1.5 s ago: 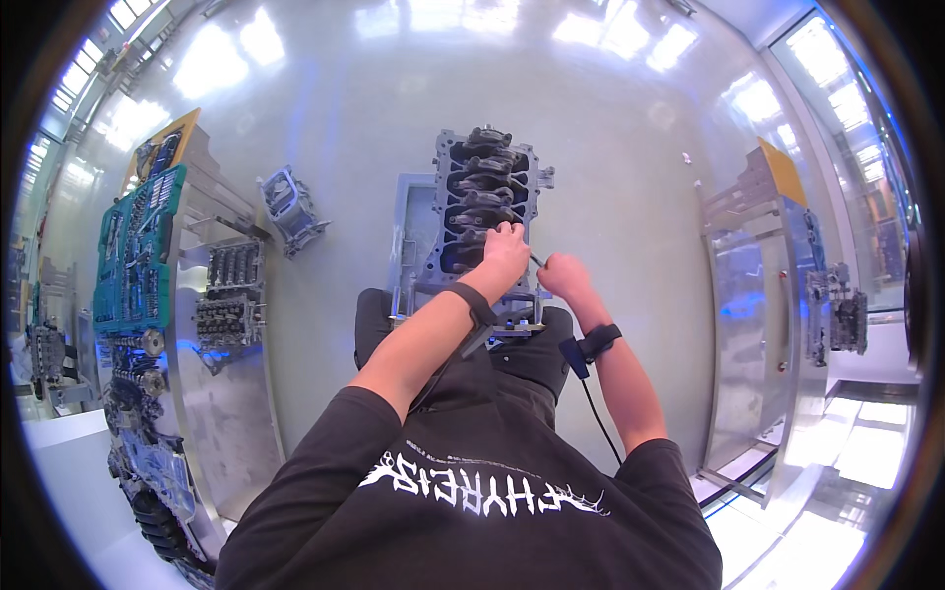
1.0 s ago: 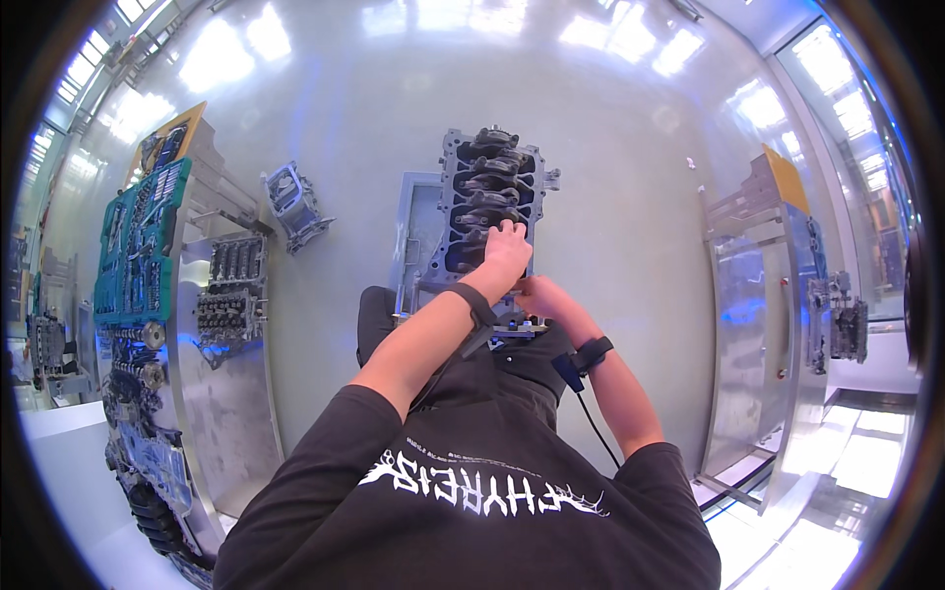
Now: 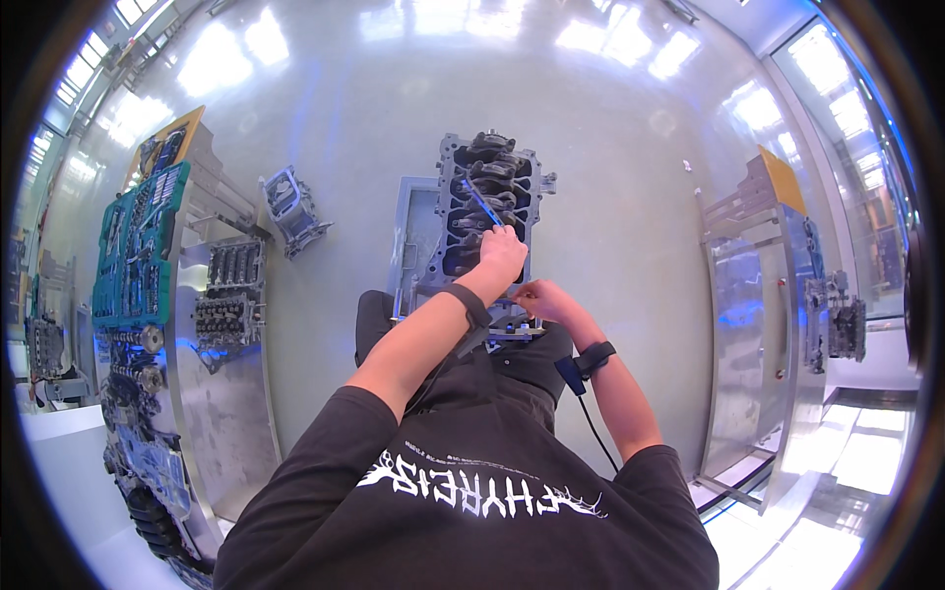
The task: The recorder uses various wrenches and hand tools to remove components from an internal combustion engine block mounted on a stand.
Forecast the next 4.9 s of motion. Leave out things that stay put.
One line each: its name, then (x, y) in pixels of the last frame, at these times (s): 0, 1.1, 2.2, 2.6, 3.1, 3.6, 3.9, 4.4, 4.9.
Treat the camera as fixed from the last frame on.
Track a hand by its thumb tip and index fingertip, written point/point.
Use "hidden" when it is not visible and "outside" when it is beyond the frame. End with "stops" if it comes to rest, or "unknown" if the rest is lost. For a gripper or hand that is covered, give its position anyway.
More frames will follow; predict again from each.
steel combination wrench: (484, 205) (537, 249) (464, 260) (475, 212) (524, 201) (545, 218) (551, 223) (522, 237) (493, 251)
right hand: (520, 296)/(517, 295) (554, 256)/(558, 245) (512, 289)/(511, 290) (521, 288)/(519, 289) (523, 287)/(521, 290) (537, 254)/(541, 214) (531, 246)/(533, 217) (506, 285)/(508, 288) (513, 288)/(499, 278)

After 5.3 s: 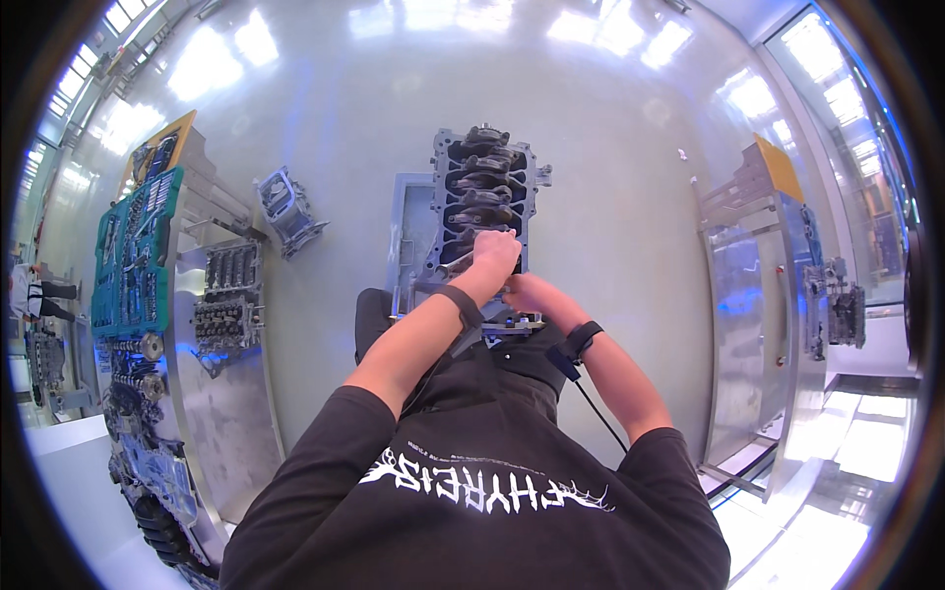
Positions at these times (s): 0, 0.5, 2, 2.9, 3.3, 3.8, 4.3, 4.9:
steel combination wrench: (465, 258) (469, 212) (545, 259) (527, 286) (534, 288) (533, 283) hidden hidden
left hand: (505, 249)/(512, 229) (504, 251)/(506, 233) (514, 250)/(510, 248) (528, 266)/(513, 248) (533, 265)/(518, 247) (531, 264)/(520, 246) (528, 249)/(523, 238) (515, 250)/(514, 246)
right hand: (508, 291)/(496, 279) (505, 290)/(498, 284) (504, 291)/(487, 276) (467, 290)/(467, 268) (478, 282)/(473, 266) (478, 301)/(472, 283) (530, 293)/(528, 275) (474, 297)/(467, 279)

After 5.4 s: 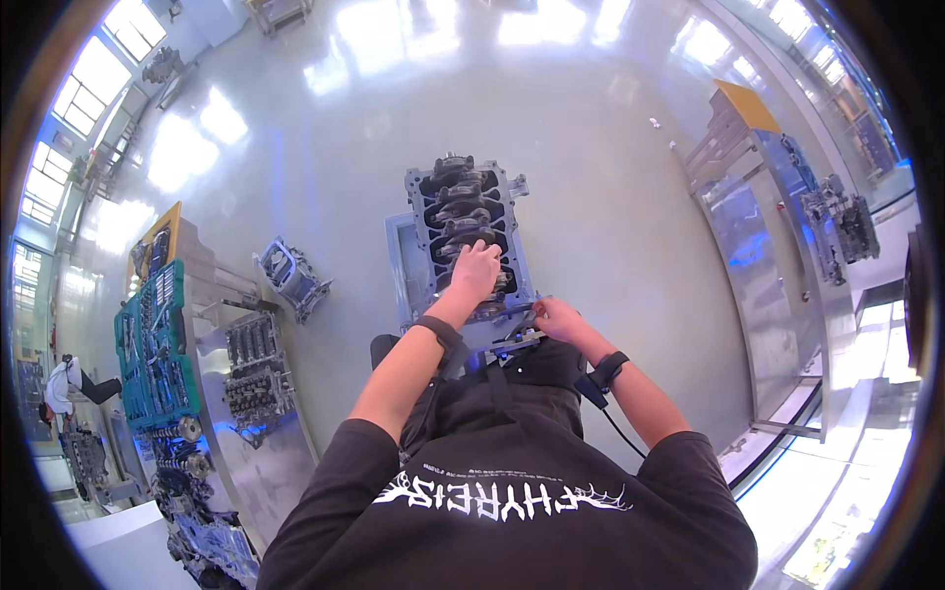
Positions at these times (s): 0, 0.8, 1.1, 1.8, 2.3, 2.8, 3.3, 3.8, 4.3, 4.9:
steel combination wrench: hidden (462, 230) (473, 221) (537, 257) (536, 255) (534, 254) (535, 255) (537, 256) (537, 253) (533, 262)
left hand: (488, 268)/(496, 259) (497, 272)/(495, 264) (495, 266)/(495, 261) (501, 247)/(499, 242) (503, 267)/(505, 262) (505, 277)/(500, 252) (518, 291)/(504, 250) (514, 286)/(500, 259) (501, 278)/(497, 254) (504, 279)/(501, 267)
right hand: (539, 314)/(534, 304) (525, 337)/(541, 333) (523, 335)/(538, 328) (524, 337)/(536, 329) (522, 338)/(536, 331) (523, 337)/(535, 332) (523, 338)/(535, 333) (524, 338)/(534, 332) (523, 337)/(535, 329) (551, 275)/(558, 266)

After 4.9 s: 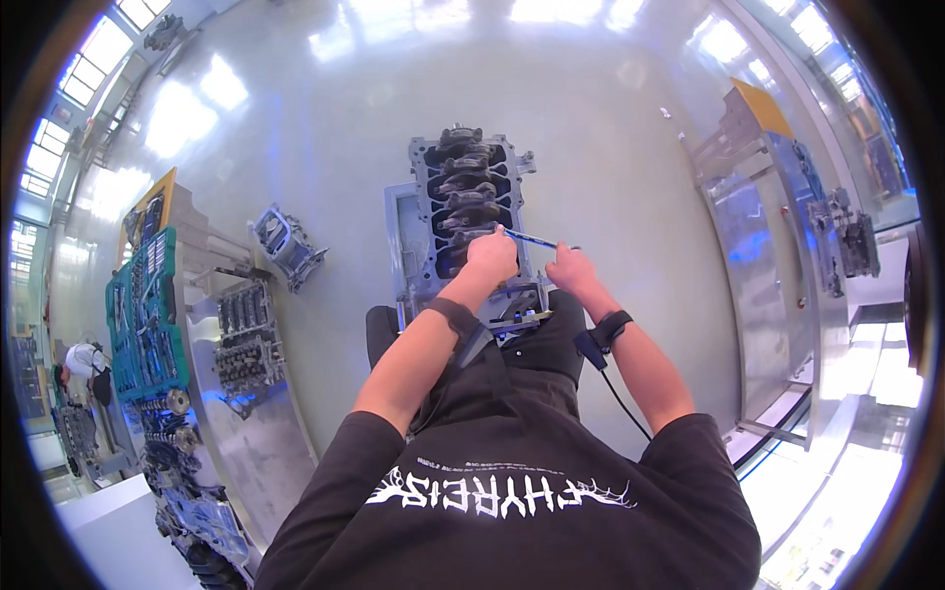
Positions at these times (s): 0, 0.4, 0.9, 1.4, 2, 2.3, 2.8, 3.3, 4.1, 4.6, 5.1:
steel combination wrench: (537, 240) (505, 287) (482, 263) (459, 240) (461, 215) (479, 192) (480, 196) (508, 205) (547, 218) hidden hidden
left hand: (506, 256)/(504, 243) (505, 257)/(502, 242) (496, 258)/(502, 242) (499, 269)/(500, 248) (504, 260)/(501, 236) (501, 250)/(502, 235) (503, 250)/(500, 241) (501, 234)/(497, 235) (512, 244)/(509, 242) (508, 250)/(506, 229) (505, 252)/(505, 242)
right hand: (555, 256)/(562, 247) (514, 307)/(512, 284) (503, 322)/(493, 300) (504, 325)/(499, 318) (504, 323)/(501, 320) (505, 318)/(501, 313) (504, 328)/(500, 324) (509, 229)/(515, 235) (521, 229)/(526, 225) (513, 255)/(514, 248) (527, 257)/(520, 252)

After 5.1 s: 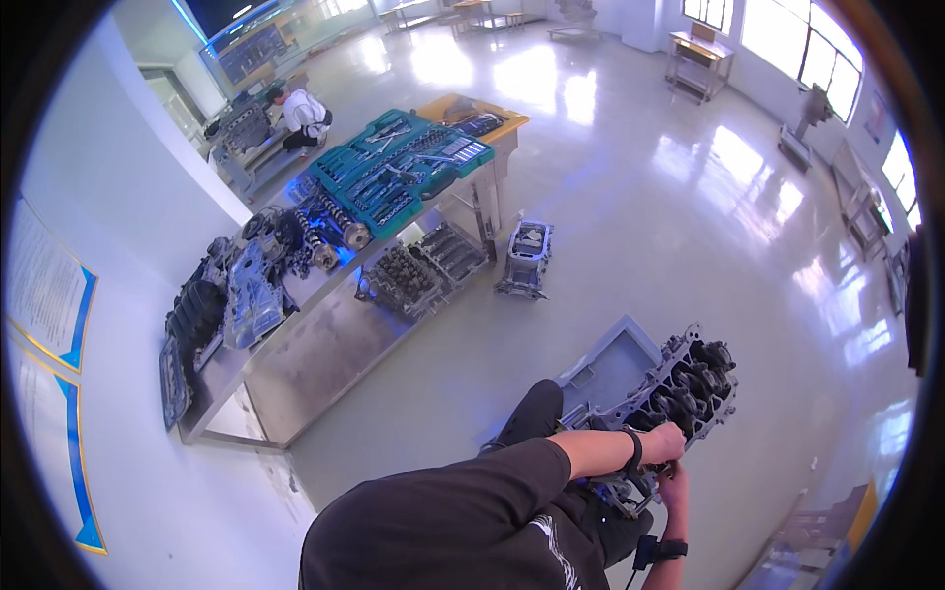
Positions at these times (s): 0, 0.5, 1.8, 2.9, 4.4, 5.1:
left hand: (661, 452)/(667, 447) (662, 465)/(670, 456) (665, 444)/(682, 440) (656, 474)/(670, 445) (647, 463)/(654, 459) (657, 491)/(656, 472)
right hand: (664, 469)/(664, 461) (678, 468)/(673, 459) (668, 476)/(666, 476) (646, 483)/(644, 483) (680, 462)/(674, 463) (688, 439)/(682, 440)

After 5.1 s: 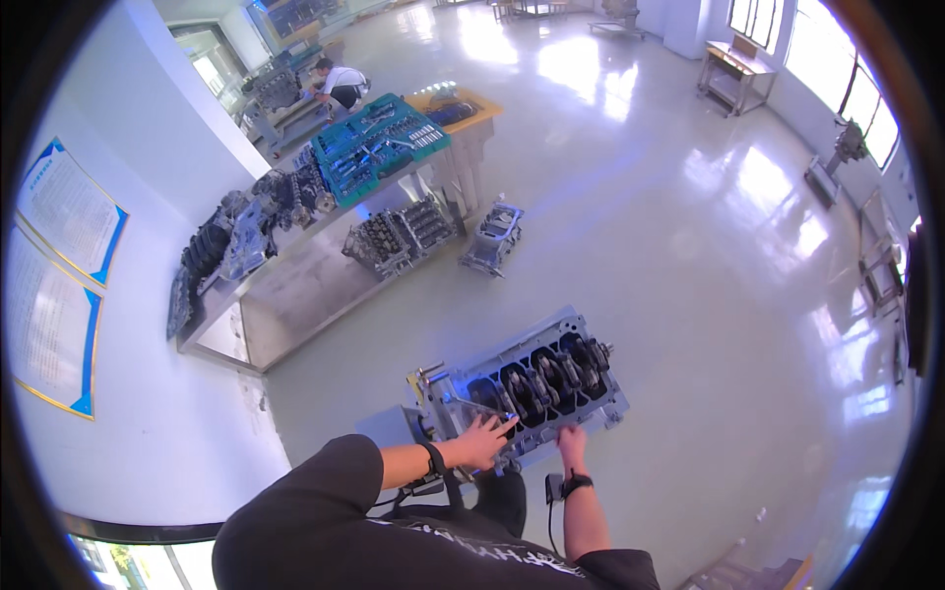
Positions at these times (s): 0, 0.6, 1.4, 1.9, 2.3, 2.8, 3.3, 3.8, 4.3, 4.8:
steel combination wrench: hidden hidden (475, 413) (468, 393) (551, 404) hidden hidden hidden (490, 380) (455, 375)
left hand: (489, 454)/(496, 437) (531, 431)/(525, 413) (538, 438)/(522, 429) (540, 439)/(524, 425) (540, 443)/(525, 430) (528, 431)/(523, 419) (525, 414)/(524, 403) (486, 395)/(494, 389) (478, 417)/(472, 417) (469, 419)/(460, 419)
right hand: (561, 425)/(555, 425) (553, 413)/(546, 410) (494, 400)/(487, 402) (490, 406)/(486, 404) (553, 384)/(547, 381) (534, 431)/(536, 436) (519, 433)/(513, 435) (487, 426)/(486, 429) (489, 405)/(482, 402) (464, 394)/(460, 393)

